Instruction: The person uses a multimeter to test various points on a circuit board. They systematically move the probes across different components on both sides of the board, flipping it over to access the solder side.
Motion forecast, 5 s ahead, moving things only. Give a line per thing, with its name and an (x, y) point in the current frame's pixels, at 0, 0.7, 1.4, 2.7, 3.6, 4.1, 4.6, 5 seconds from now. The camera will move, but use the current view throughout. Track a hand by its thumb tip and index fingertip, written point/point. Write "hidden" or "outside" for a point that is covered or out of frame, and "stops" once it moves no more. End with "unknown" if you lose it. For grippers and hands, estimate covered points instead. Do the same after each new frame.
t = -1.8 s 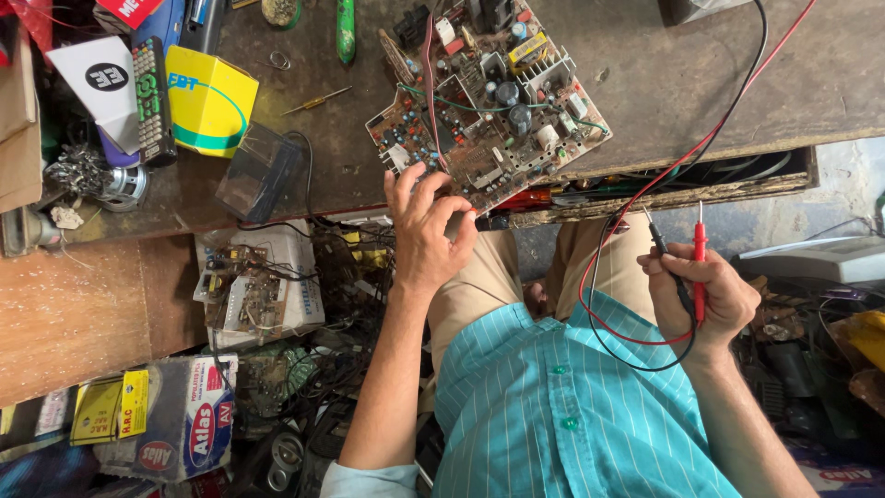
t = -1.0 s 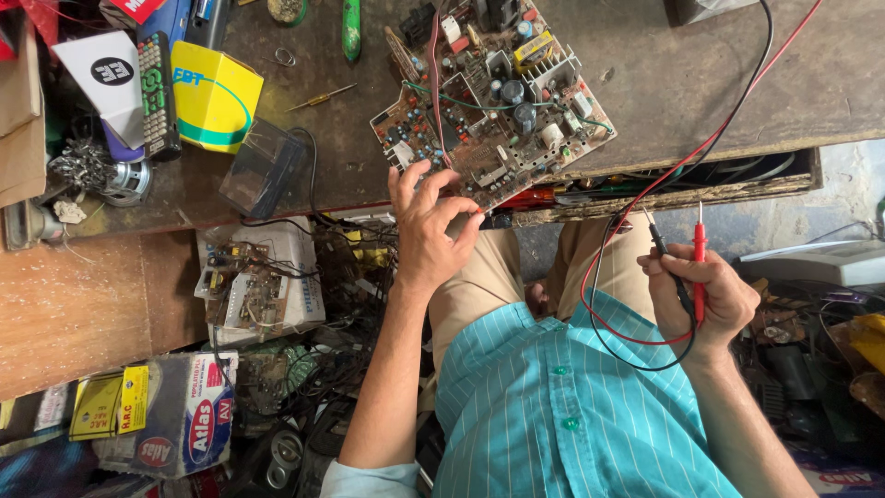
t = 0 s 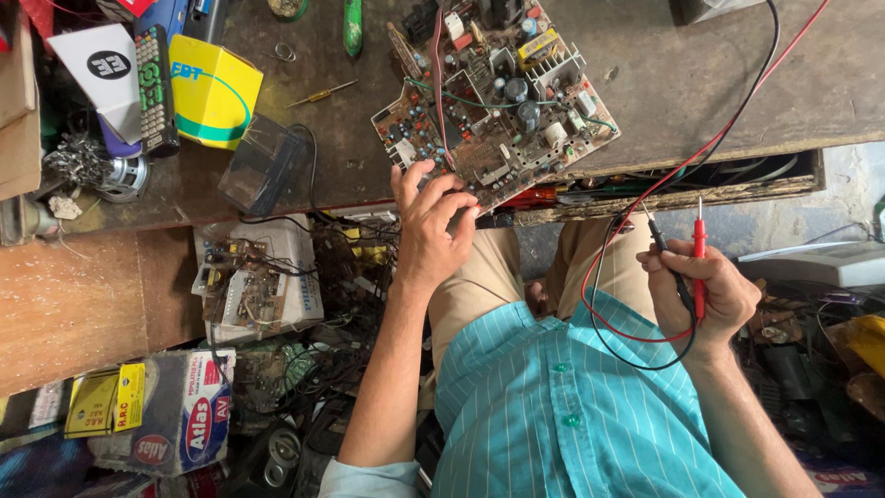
red multimeter probe: (700, 263) (687, 265) (570, 232) (571, 235) (583, 238) (585, 239) (583, 239) (576, 223)
black multimeter probe: (668, 259) (658, 268) (552, 239) (556, 246) (567, 245) (565, 245) (564, 243) (565, 233)
left hand: (475, 211)/(471, 206) (488, 221)/(489, 214) (508, 220)/(520, 212) (509, 220)/(517, 213) (510, 221)/(517, 212) (514, 208)/(505, 199) (518, 209)/(513, 202) (519, 213)/(516, 208)
right hand: (658, 255)/(670, 263) (644, 261)/(658, 264) (555, 258)/(550, 238) (557, 251)/(550, 238) (561, 253)/(559, 241) (558, 253)/(558, 243) (556, 252)/(554, 240) (554, 241)/(554, 230)

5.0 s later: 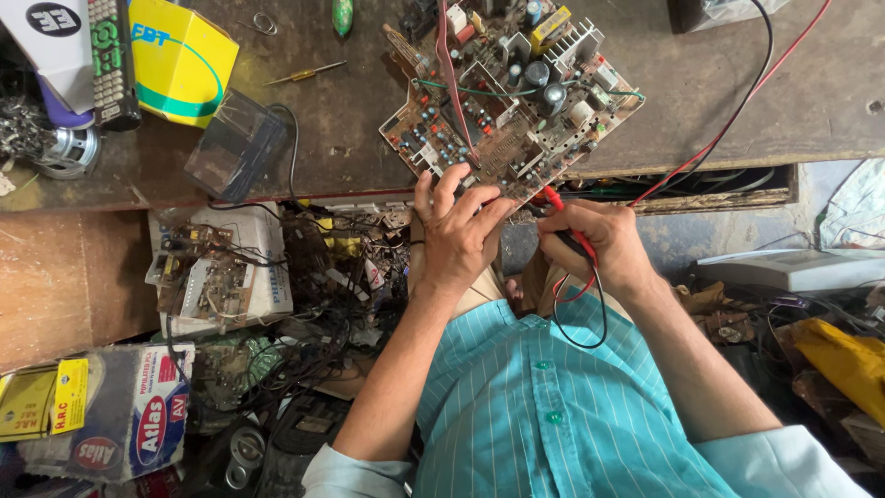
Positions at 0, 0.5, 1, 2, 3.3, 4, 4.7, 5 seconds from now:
circuit board: (507, 97) (507, 97) (491, 96) (476, 85) stops
red multimeter probe: (568, 221) (620, 256) (649, 272) (606, 258) (590, 267) (581, 266) (569, 203) (565, 193)
black multimeter probe: (557, 231) (601, 262) (626, 275) (506, 270) (491, 140) (486, 118) stops
left hand: (513, 209)/(510, 204) (510, 207)/(505, 197) (489, 215)/(475, 197) (497, 259)/(499, 239) (507, 150)/(500, 140) (505, 130)/(495, 114) stops
right hand: (546, 238)/(547, 227) (585, 263)/(591, 257) (613, 274)/(618, 268) (569, 291)/(582, 258) (570, 261)/(580, 246) (562, 264)/(568, 246) (550, 197)/(560, 182) (546, 184)/(557, 171)

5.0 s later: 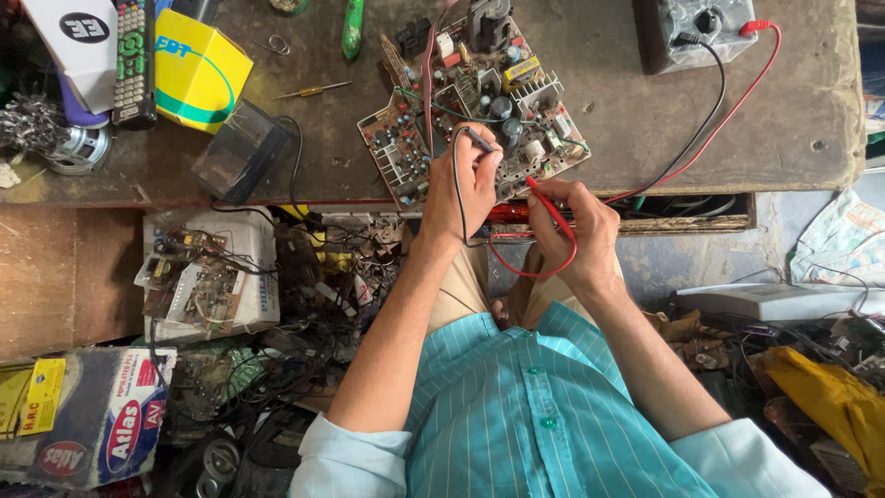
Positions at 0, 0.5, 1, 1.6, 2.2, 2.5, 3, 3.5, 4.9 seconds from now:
red multimeter probe: (550, 208) (543, 204) (542, 206) (541, 206) (542, 206) (530, 213) (615, 228) (605, 234) (581, 224)
black multimeter probe: (478, 140) (479, 139) (479, 139) (479, 140) (479, 141) (479, 140) (490, 143) (456, 200) (435, 225)
left hand: (496, 151)/(488, 137) (496, 152)/(488, 139) (495, 152)/(487, 140) (495, 152)/(487, 141) (496, 153)/(488, 141) (497, 154)/(489, 142) (505, 151)/(499, 140) (478, 198)/(474, 188) (451, 223)/(443, 212)
right hand: (533, 200)/(543, 187) (528, 199)/(533, 184) (527, 201)/(531, 187) (524, 203)/(528, 189) (525, 202)/(529, 188) (519, 212)/(519, 194) (600, 215)/(608, 208) (583, 232)/(581, 216) (545, 229)/(558, 213)

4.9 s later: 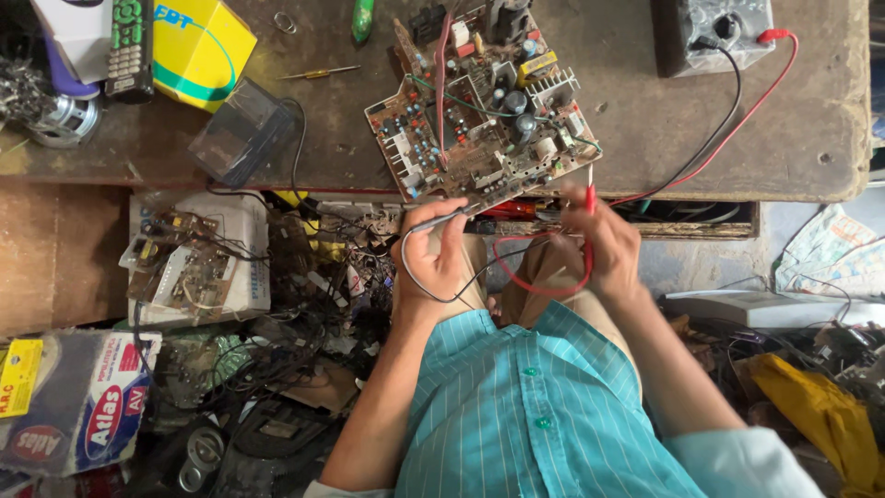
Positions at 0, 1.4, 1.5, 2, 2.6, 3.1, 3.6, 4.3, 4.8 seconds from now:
red multimeter probe: (589, 225) (498, 251) (496, 249) stops
black multimeter probe: (442, 219) (428, 216) (427, 217) (428, 217) (422, 217) (425, 215) (428, 214) stops
right hand: (552, 228)/(567, 212) (488, 251)/(489, 234) (486, 250)/(486, 231) (484, 243)/(484, 223) stops

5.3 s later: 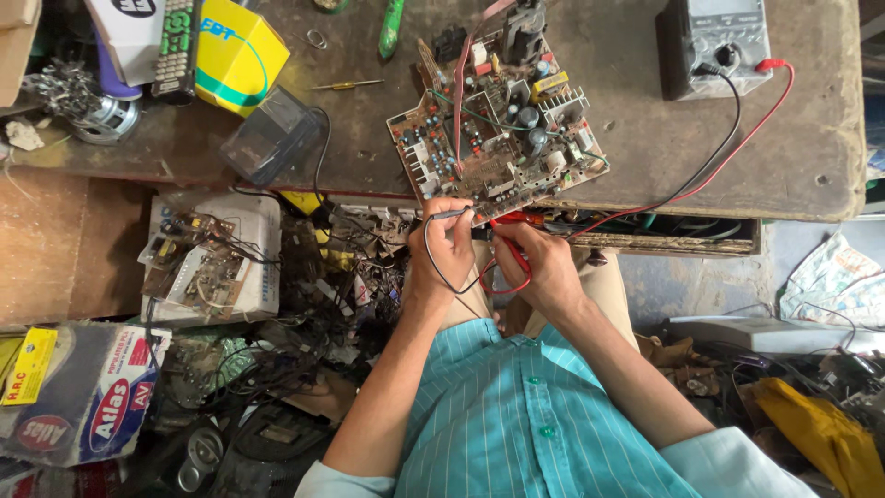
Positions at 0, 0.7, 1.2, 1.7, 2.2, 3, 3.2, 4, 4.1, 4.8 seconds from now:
circuit board: (494, 125) (494, 125) (494, 125) (494, 125) (494, 125) (494, 125) (494, 125) (500, 195) (500, 195) (491, 158)
red multimeter probe: (510, 249) (574, 335) (623, 437) outside (799, 439) (822, 274) (828, 228) (617, 174) (619, 175) (589, 189)
black multimeter probe: (449, 213) (412, 338) (549, 434) hidden hidden hidden (621, 208) (535, 91) (525, 92) (474, 76)
left hand: (471, 210)/(464, 204) (438, 348)/(431, 333) (487, 436)/(508, 424) unknown
right hand: (497, 243)/(500, 229) (547, 340)/(545, 325) (596, 451)/(585, 420) (718, 444)/(701, 411) (647, 406)/(642, 368) (626, 359)/(612, 318) (710, 265)/(691, 221) (585, 218)/(584, 183) (586, 220)/(585, 182) (549, 223)/(561, 188)

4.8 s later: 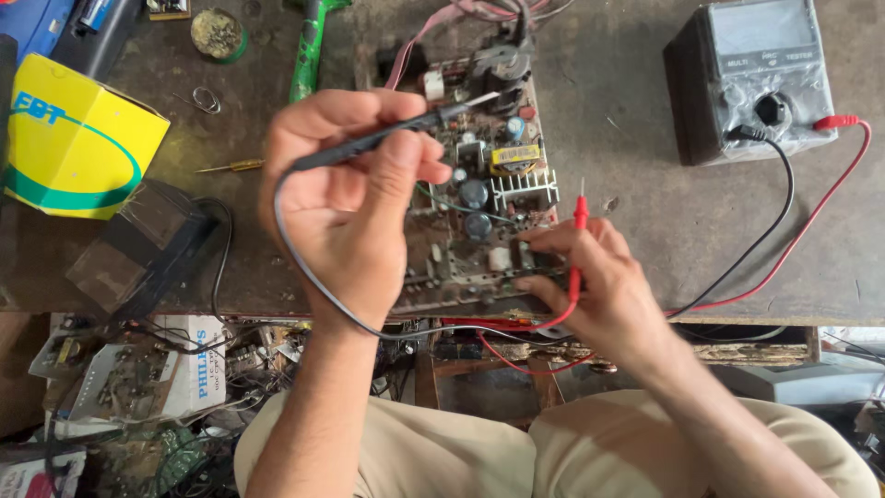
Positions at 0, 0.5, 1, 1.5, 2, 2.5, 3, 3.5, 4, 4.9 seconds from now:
circuit board: (456, 187) (466, 154) (458, 147) (435, 140) (435, 140) (435, 140) (437, 149) (414, 129) stops
red multimeter probe: (577, 246) (563, 236) (542, 242) (527, 252) (864, 93) (743, 225) (487, 149) (569, 214) (572, 244) (553, 247)
black multimeter probe: (380, 137) (435, 156) (420, 150) (395, 137) (478, 151) (434, 129) (398, 128) (412, 137) (449, 173) (459, 167)
analog multimeter: (754, 80) (754, 80) (754, 80) (754, 80) (756, 96) (721, 144) stops
left hand: (405, 134)/(369, 120) (460, 161)/(440, 136) (450, 151)/(423, 130) (446, 146)/(412, 108) (507, 155)/(486, 140) (468, 130)/(447, 127) (431, 122)/(416, 122) (450, 147)/(425, 122) (472, 173)/(460, 156) (476, 175)/(471, 138)
right hand: (526, 289)/(539, 245) (500, 282)/(523, 229) (486, 277)/(511, 247) (475, 288)/(484, 256) (752, 125)/(830, 91) (656, 229)/(686, 179) (486, 251)/(453, 172) (523, 253)/(517, 212) (550, 234)/(553, 219) (533, 241)/(537, 224)

